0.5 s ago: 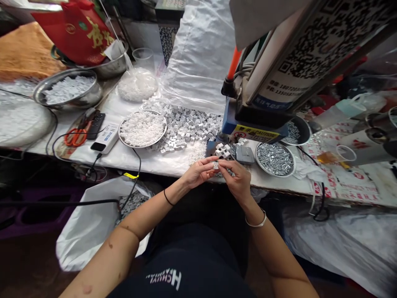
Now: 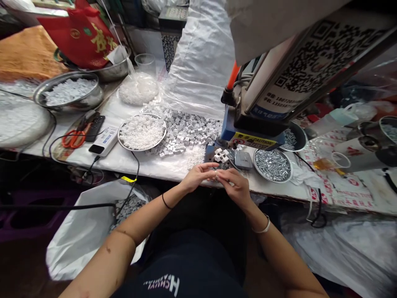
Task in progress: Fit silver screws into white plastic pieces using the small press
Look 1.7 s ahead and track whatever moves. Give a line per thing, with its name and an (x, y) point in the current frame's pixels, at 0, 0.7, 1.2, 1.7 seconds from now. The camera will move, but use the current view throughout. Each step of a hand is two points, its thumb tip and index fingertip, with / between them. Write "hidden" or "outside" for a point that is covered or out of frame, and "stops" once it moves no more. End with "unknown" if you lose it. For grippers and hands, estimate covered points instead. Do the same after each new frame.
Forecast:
square white plastic piece: (216, 173) (222, 152) (224, 152) (223, 158)
left hand: (217, 172)/(219, 164) (225, 158)/(225, 146) (226, 156)/(226, 150) (229, 164)/(227, 159)
right hand: (220, 175)/(216, 173) (226, 154)/(221, 153) (244, 174)/(239, 162) (245, 170)/(242, 165)

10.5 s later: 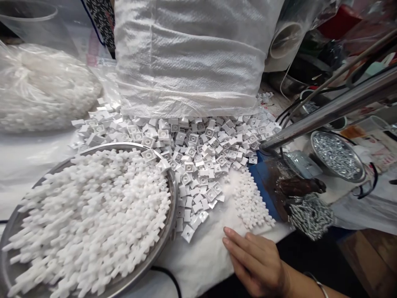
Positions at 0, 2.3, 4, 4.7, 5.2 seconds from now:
right hand: (239, 255)/(225, 242) outside (353, 295)/(348, 283) unknown

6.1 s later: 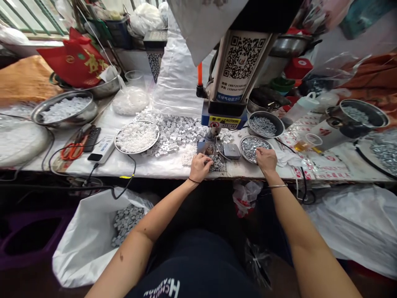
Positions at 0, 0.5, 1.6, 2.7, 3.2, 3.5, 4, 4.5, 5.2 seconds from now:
silver screw: hidden (211, 157) (223, 172) (219, 175) (219, 175) (216, 175) (216, 176) (211, 152) hidden
left hand: (211, 161)/(212, 162) (210, 160)/(210, 164) (192, 143)/(193, 144) (213, 147)/(215, 147) (214, 146)/(215, 149) (211, 147)/(217, 145) (185, 141)/(184, 142) (203, 154)/(207, 152) (208, 156)/(210, 151)
right hand: (257, 151)/(256, 150) (212, 158)/(213, 158) (224, 172)/(225, 170) (221, 175)/(222, 173) (221, 174)/(221, 173) (218, 175)/(219, 173) (218, 177)/(218, 175) (214, 155)/(212, 153) (212, 159)/(208, 158)

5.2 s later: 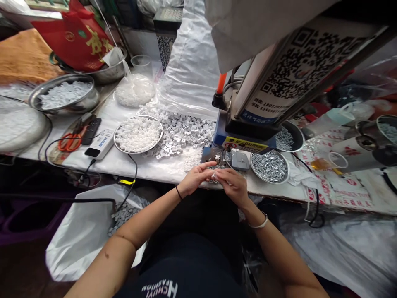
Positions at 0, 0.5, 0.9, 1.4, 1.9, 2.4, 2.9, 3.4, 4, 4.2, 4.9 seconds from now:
square white plastic piece: (214, 175) (218, 154) (219, 154) (219, 154) hidden hidden hidden hidden hidden hidden hidden
silver screw: hidden hidden hidden hidden hidden hidden (234, 171) (219, 169) (220, 171) (220, 172) (220, 175)
left hand: (214, 170)/(217, 162) (218, 160)/(218, 151) (221, 159)/(222, 152) (221, 159)/(221, 154) (220, 155)/(220, 154) (219, 165)/(214, 160) (218, 169)/(215, 170) (219, 170)/(215, 171) (216, 167)/(213, 162) (216, 168)/(214, 163) (179, 147)/(180, 146)
right hand: (218, 174)/(214, 172) (222, 154)/(219, 153) (225, 157)/(217, 153) (244, 173)/(237, 164) (262, 165)/(261, 166) (260, 167)/(261, 165) (238, 173)/(236, 169) (223, 168)/(219, 168) (218, 168)/(216, 168) (216, 169)/(214, 168) (224, 174)/(224, 171)

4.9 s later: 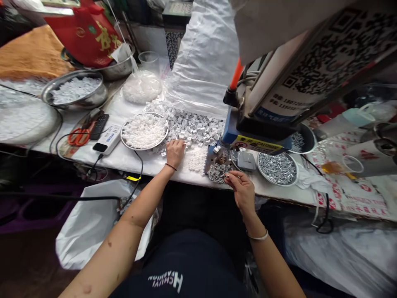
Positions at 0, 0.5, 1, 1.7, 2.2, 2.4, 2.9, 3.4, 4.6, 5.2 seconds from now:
square white plastic piece: hidden hidden (220, 172) (218, 148) (224, 155) (224, 156) (224, 153) (226, 154) (221, 149) (220, 152)
silver screw: (226, 175) (230, 175) (222, 170) (232, 167) (235, 165) (231, 155) hidden hidden hidden hidden
left hand: (185, 145)/(186, 145) (186, 142)/(187, 142) (221, 172)/(222, 168) (218, 152)/(218, 149) (221, 152)/(225, 150) (223, 153)/(229, 151) (223, 152)/(229, 150) (228, 158)/(228, 154) (224, 153)/(222, 149) (226, 155)/(221, 147)
right hand: (230, 174)/(230, 172) (232, 175)/(233, 172) (225, 172)/(222, 170) (233, 173)/(232, 169) (238, 168)/(238, 164) (234, 159)/(233, 156) (226, 156)/(223, 155) (245, 167)/(238, 155) (226, 154)/(222, 152) (271, 169)/(270, 170)

